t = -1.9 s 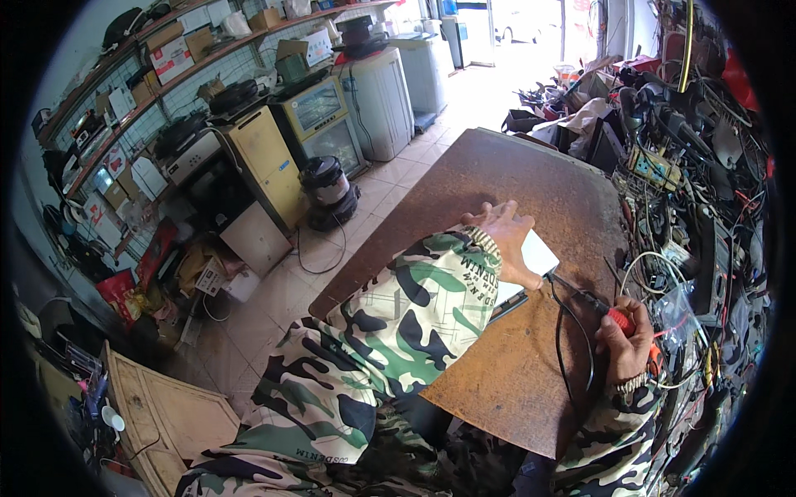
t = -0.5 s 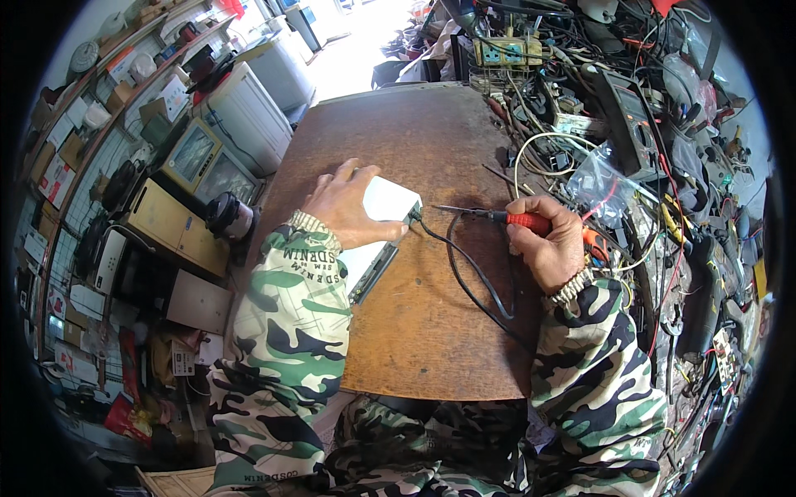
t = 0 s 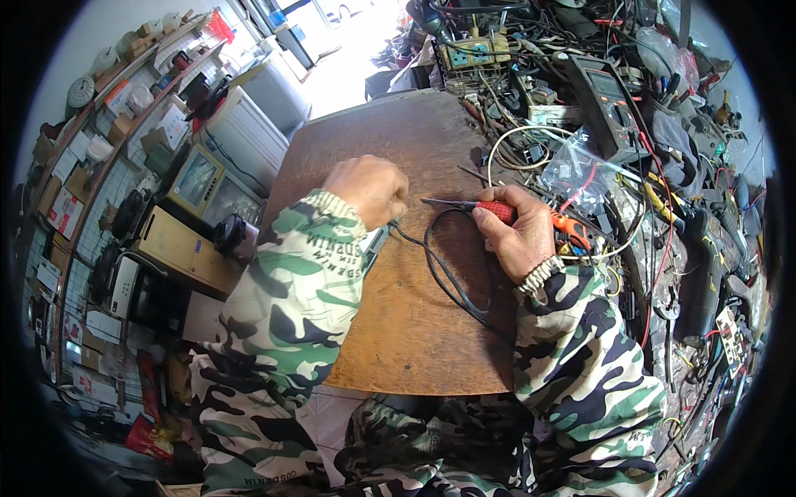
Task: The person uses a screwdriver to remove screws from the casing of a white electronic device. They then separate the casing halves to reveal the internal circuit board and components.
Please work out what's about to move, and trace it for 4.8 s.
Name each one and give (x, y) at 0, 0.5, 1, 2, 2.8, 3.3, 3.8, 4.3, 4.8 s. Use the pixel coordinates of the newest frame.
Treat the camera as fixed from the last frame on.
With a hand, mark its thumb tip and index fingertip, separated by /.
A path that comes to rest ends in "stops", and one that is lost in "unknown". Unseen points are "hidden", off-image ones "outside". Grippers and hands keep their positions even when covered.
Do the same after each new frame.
white electronic device: (371, 246) (371, 246) (371, 246) (340, 243) stops
red-handled screwdriver: (478, 207) (477, 200) (472, 199) (396, 281) (438, 259) (437, 260) (430, 282) (433, 267) (442, 267)
left hand: (396, 209)/(394, 200) (391, 200)/(394, 200) (395, 197)/(395, 195) (332, 311)/(316, 240) (361, 283)/(331, 217) (362, 281)/(333, 218) (367, 280)/(339, 216) stops
right hand: (476, 214)/(480, 207) (479, 204)/(482, 197) (476, 201)/(479, 195) (427, 263)/(423, 276) (463, 241)/(464, 262) (462, 242)/(460, 262) (442, 300)/(446, 296) (450, 257)/(447, 260) (462, 254)/(460, 263)

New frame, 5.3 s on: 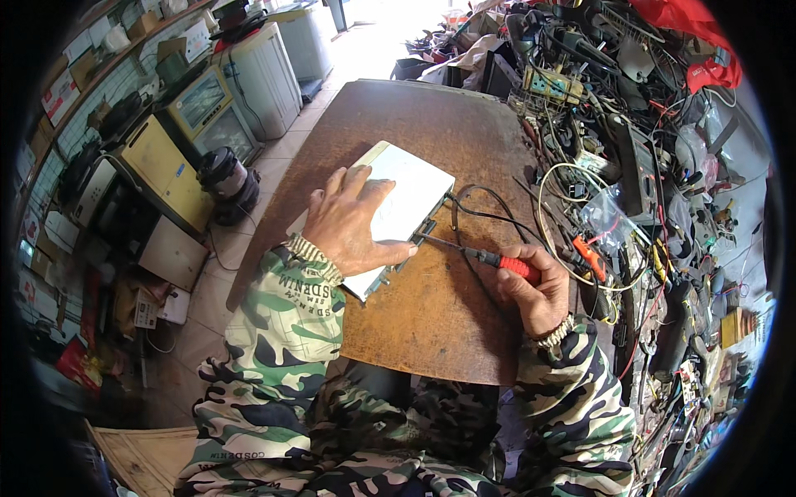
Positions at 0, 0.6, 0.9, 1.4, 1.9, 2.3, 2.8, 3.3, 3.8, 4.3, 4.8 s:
white electronic device: (377, 216) (377, 217) (376, 217) (375, 208) (380, 214) (382, 219) (382, 219) (377, 214) (394, 214) (379, 212) (385, 186)
red-handled screwdriver: (486, 257) (483, 263) (483, 260) (486, 256) (529, 235) (529, 231) (516, 233) (518, 228) (522, 233) (481, 277) (489, 260)
left hand: (399, 251)/(383, 184) (399, 252)/(381, 183) (399, 252)/(381, 185) (405, 241)/(416, 227) (417, 227)/(414, 221) (427, 204)/(433, 180) (371, 301)/(375, 242) (396, 253)/(391, 248) (380, 291)/(395, 218) (363, 293)/(364, 211) (388, 245)/(352, 183)
right hand: (503, 264)/(500, 258) (497, 273)/(499, 263) (498, 267)/(504, 249) (501, 265)/(503, 259) (536, 244)/(540, 237) (542, 228)/(541, 232) (538, 230)/(531, 235) (538, 225)/(531, 233) (542, 226)/(535, 242) (503, 260)/(503, 277) (514, 251)/(510, 264)

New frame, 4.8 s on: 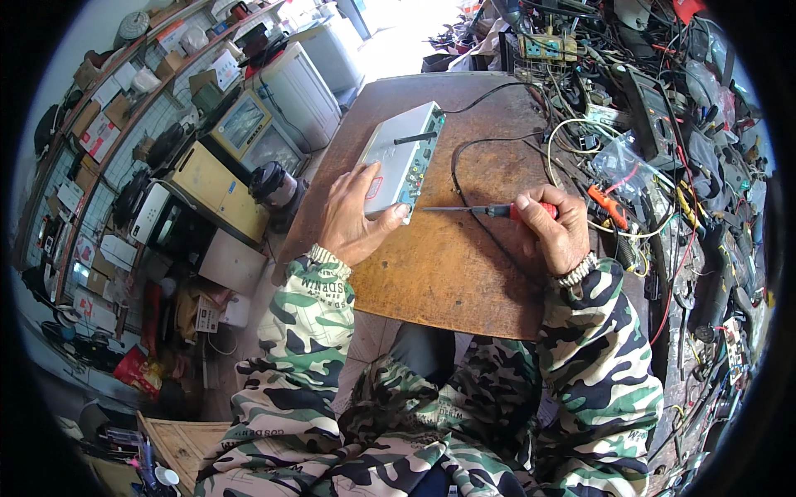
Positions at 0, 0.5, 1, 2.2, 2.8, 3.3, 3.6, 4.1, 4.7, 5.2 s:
white electronic device: (400, 162) (405, 163) (407, 164) (408, 177) (403, 177) (390, 178) (387, 179) (392, 176) (399, 164) (412, 156)
red-handled screwdriver: (495, 211) (489, 217) (490, 219) (483, 246) (490, 245) (495, 240) (496, 242) (501, 235) (526, 206) (530, 201)
left hand: (405, 209)/(373, 164) (410, 211)/(374, 164) (412, 213)/(376, 166) (409, 235)/(387, 181) (359, 193)/(365, 172) (342, 189)/(356, 174) (341, 191)/(357, 178) (375, 213)/(373, 190) (448, 202)/(451, 183) (465, 186)/(465, 176)
right hand: (518, 200)/(517, 214) (511, 207)/(510, 219) (507, 209)/(512, 221) (499, 253)/(501, 239) (503, 261)/(509, 244) (507, 249)/(510, 235) (507, 246)/(515, 232) (518, 248)/(517, 238) (536, 218)/(539, 208) (536, 215)/(540, 203)

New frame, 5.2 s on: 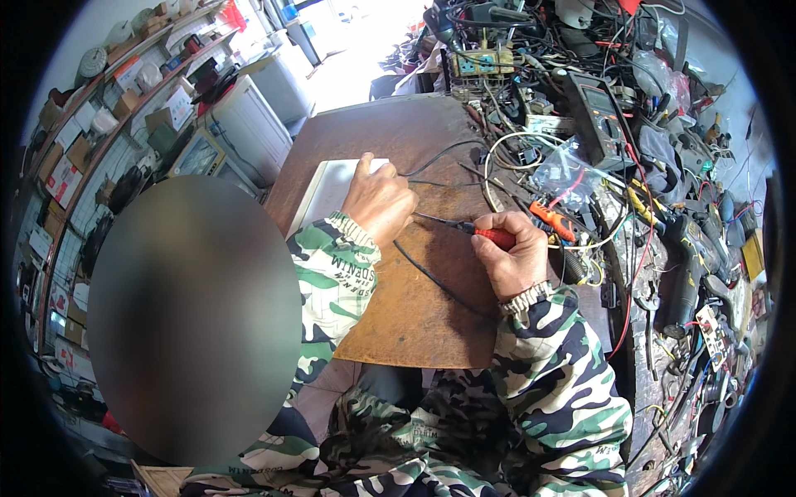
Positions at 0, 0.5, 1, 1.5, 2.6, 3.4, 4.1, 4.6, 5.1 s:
white electronic device: (338, 201) (393, 176) (393, 176) (393, 176) (393, 176) (332, 214) (284, 197) (284, 193) (292, 189)
red-handled screwdriver: (468, 227) (483, 219) (481, 216) (474, 223) (475, 217) (430, 229) hidden hidden hidden
left hand: (403, 218)/(402, 208) (406, 139)/(405, 135) (409, 141)/(409, 137) (409, 195)/(412, 190) (392, 134)/(392, 129) (358, 269)/(321, 201) (280, 221)/(283, 198) (286, 223)/(289, 196) (316, 245)/(291, 205)
right hand: (475, 241)/(478, 229) (477, 244)/(479, 231) (476, 247)/(478, 234) (476, 247)/(477, 233) (483, 249)/(486, 234) (461, 238)/(468, 226) (417, 225)/(406, 209) (409, 227)/(404, 226) (431, 149)/(429, 143)

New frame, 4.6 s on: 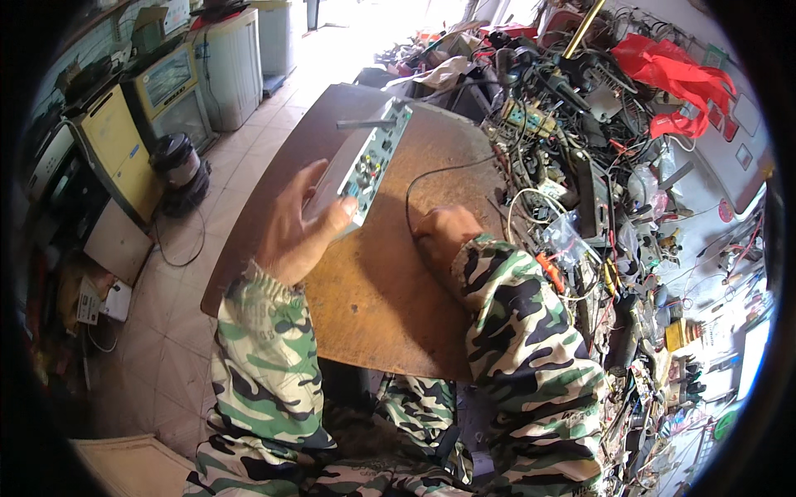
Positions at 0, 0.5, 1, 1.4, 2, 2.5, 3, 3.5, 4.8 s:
white electronic device: (361, 168) (372, 181) (382, 208) (377, 211) (385, 213) (396, 208) (414, 224) (397, 227) (396, 287)
red-handled screwdriver: hidden hidden (503, 275) (503, 275) (560, 272) (570, 268) (578, 268) (548, 319) (486, 414)
left hand: (352, 204)/(322, 165) (371, 239)/(329, 177) (396, 279)/(372, 202) (396, 282)/(362, 223) (355, 270)/(399, 204) (378, 251)/(455, 264) (432, 214)/(451, 159) (383, 196)/(346, 174) (382, 242)/(374, 201)
right hand: (426, 239)/(418, 236) (444, 167)/(442, 160) (473, 211)/(477, 205) (519, 270)/(532, 269) (530, 264)/(534, 271) (537, 268)/(541, 275) (544, 272)/(542, 271) (525, 309)/(515, 314) (477, 427)/(477, 413)

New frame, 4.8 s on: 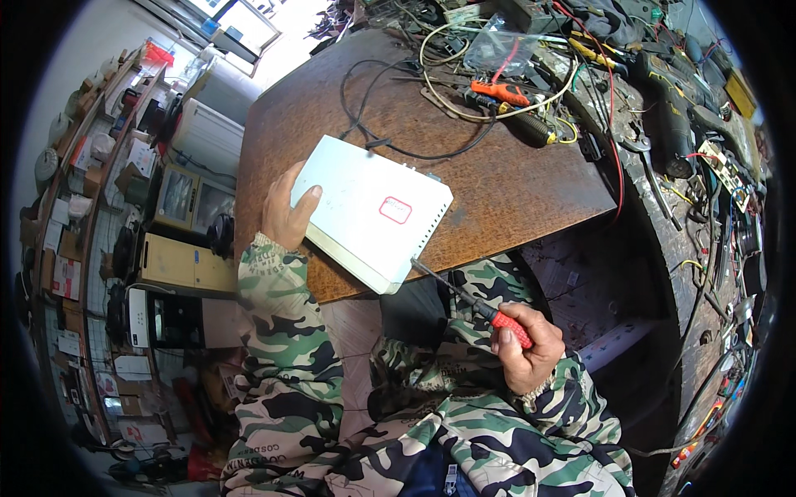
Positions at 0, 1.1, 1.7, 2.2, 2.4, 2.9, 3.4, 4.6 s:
white electronic device: (371, 212) (374, 207) (374, 207) (370, 207) (354, 205) (349, 190) (346, 187) (342, 183)
red-handled screwdriver: (483, 308) (486, 290) (488, 289) (490, 293) (488, 294) (468, 271) (461, 268) (519, 207)
left hand: (316, 190)/(303, 163) (316, 189)/(302, 165) (314, 189)/(302, 165) (319, 196)/(303, 164) (391, 268)/(400, 237) (389, 241)/(395, 225) (386, 241)/(386, 229) (388, 249)/(385, 238)
right hand: (505, 324)/(502, 306) (503, 306)/(516, 289) (510, 300)/(517, 281) (501, 305)/(515, 284) (500, 306)/(505, 290) (479, 281)/(488, 264) (475, 284)/(480, 268) (523, 226)/(532, 213)

